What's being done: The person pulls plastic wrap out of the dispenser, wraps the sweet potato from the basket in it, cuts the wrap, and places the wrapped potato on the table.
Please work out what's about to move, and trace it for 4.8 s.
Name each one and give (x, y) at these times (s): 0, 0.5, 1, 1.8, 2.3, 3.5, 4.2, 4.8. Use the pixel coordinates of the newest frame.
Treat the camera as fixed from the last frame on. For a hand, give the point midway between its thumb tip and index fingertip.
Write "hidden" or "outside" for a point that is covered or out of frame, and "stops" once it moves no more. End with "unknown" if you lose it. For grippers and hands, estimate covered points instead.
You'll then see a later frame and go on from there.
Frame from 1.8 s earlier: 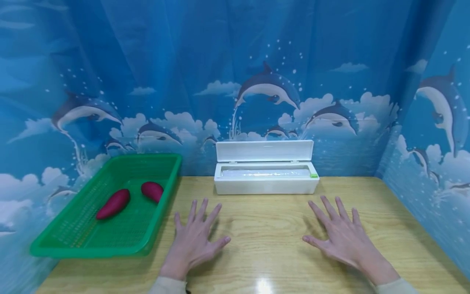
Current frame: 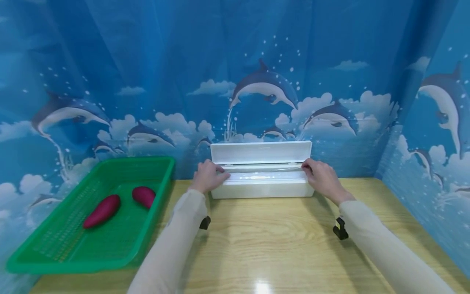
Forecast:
clear plastic wrap sheet: (264, 175) (263, 174) (267, 174) (265, 174) (263, 174) (263, 165) (263, 162) (264, 161)
left hand: (227, 174) (225, 173) (233, 173) (227, 170) (224, 172) (221, 154) (219, 147) (220, 146)
right hand: (303, 169) (302, 170) (302, 172) (302, 171) (301, 170) (305, 151) (307, 145) (308, 144)

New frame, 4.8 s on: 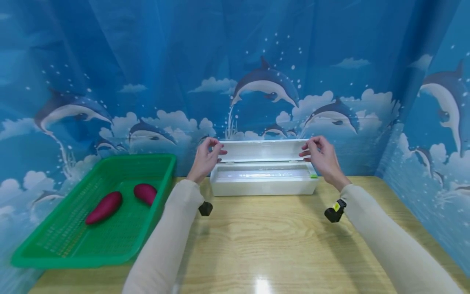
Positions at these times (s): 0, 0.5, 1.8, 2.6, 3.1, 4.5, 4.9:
clear plastic wrap sheet: (264, 159) (264, 156) (264, 150) (264, 149) (264, 148) (265, 142) (265, 140)
left hand: (221, 144) (220, 139) (218, 127) (218, 127) (217, 125) (213, 114) (212, 112)
right hand: (308, 142) (310, 136) (313, 124) (314, 121) (315, 119) (319, 107) (319, 105)

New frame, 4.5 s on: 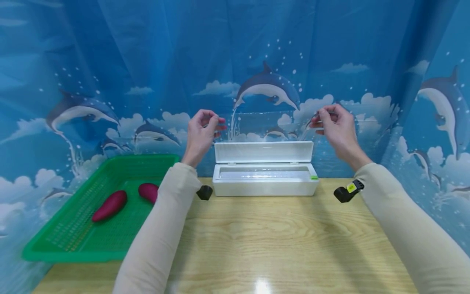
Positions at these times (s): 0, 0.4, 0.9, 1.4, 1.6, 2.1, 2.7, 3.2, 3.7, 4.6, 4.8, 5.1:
clear plastic wrap sheet: (267, 143) (267, 142) (267, 145) (269, 155) (268, 162) (268, 180) (267, 195) (270, 205) (269, 211) (267, 212) stops
left hand: (217, 116) (215, 114) (215, 120) (213, 140) (213, 149) (216, 173) (220, 201) (227, 218) (229, 231) (229, 236) (228, 235) (225, 229)
right hand: (319, 110) (319, 108) (323, 115) (328, 137) (329, 147) (329, 176) (324, 204) (321, 226) (317, 228) (303, 229) stops

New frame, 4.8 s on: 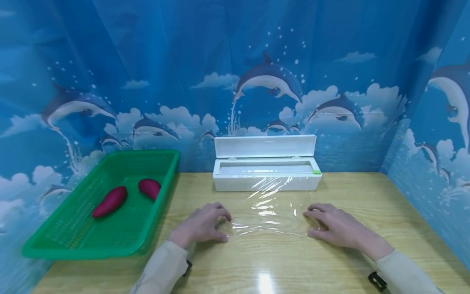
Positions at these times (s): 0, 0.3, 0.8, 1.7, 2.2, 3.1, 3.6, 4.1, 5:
purple sweet potato: (150, 189) (150, 189) (150, 189) (150, 189) (150, 189) (150, 189) (152, 189) (150, 190) (147, 178)
left hand: (229, 231) (226, 225) (210, 189) (170, 168) (154, 171) (153, 189) (152, 190) (152, 191) (149, 180)

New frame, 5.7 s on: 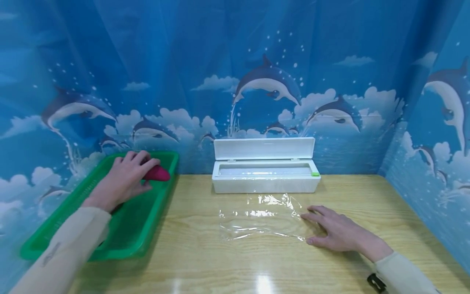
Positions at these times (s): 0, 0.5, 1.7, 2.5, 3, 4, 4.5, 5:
purple sweet potato: (153, 172) (168, 175) (198, 172) (220, 178) (237, 188) (268, 206) stops
left hand: (155, 175) (170, 177) (198, 177) (222, 182) (238, 192) (268, 207) (269, 209) (259, 218)

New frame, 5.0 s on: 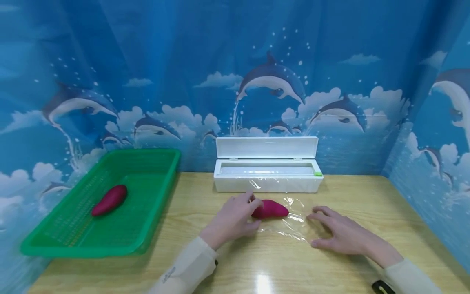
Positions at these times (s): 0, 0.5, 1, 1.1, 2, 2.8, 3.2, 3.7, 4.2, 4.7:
clear plastic wrap sheet: (270, 219) (267, 209) (267, 210) (267, 210) (268, 210) (268, 207) (268, 205) (267, 201) stops
left hand: (260, 217) (238, 241) (235, 239) (234, 240) (223, 239) (221, 225) (221, 222) (221, 207) (224, 198) (222, 196)
right hand: (308, 231) (300, 242) (300, 243) (302, 243) (315, 244) (313, 239) (317, 230) (317, 211) (311, 202) (310, 200)

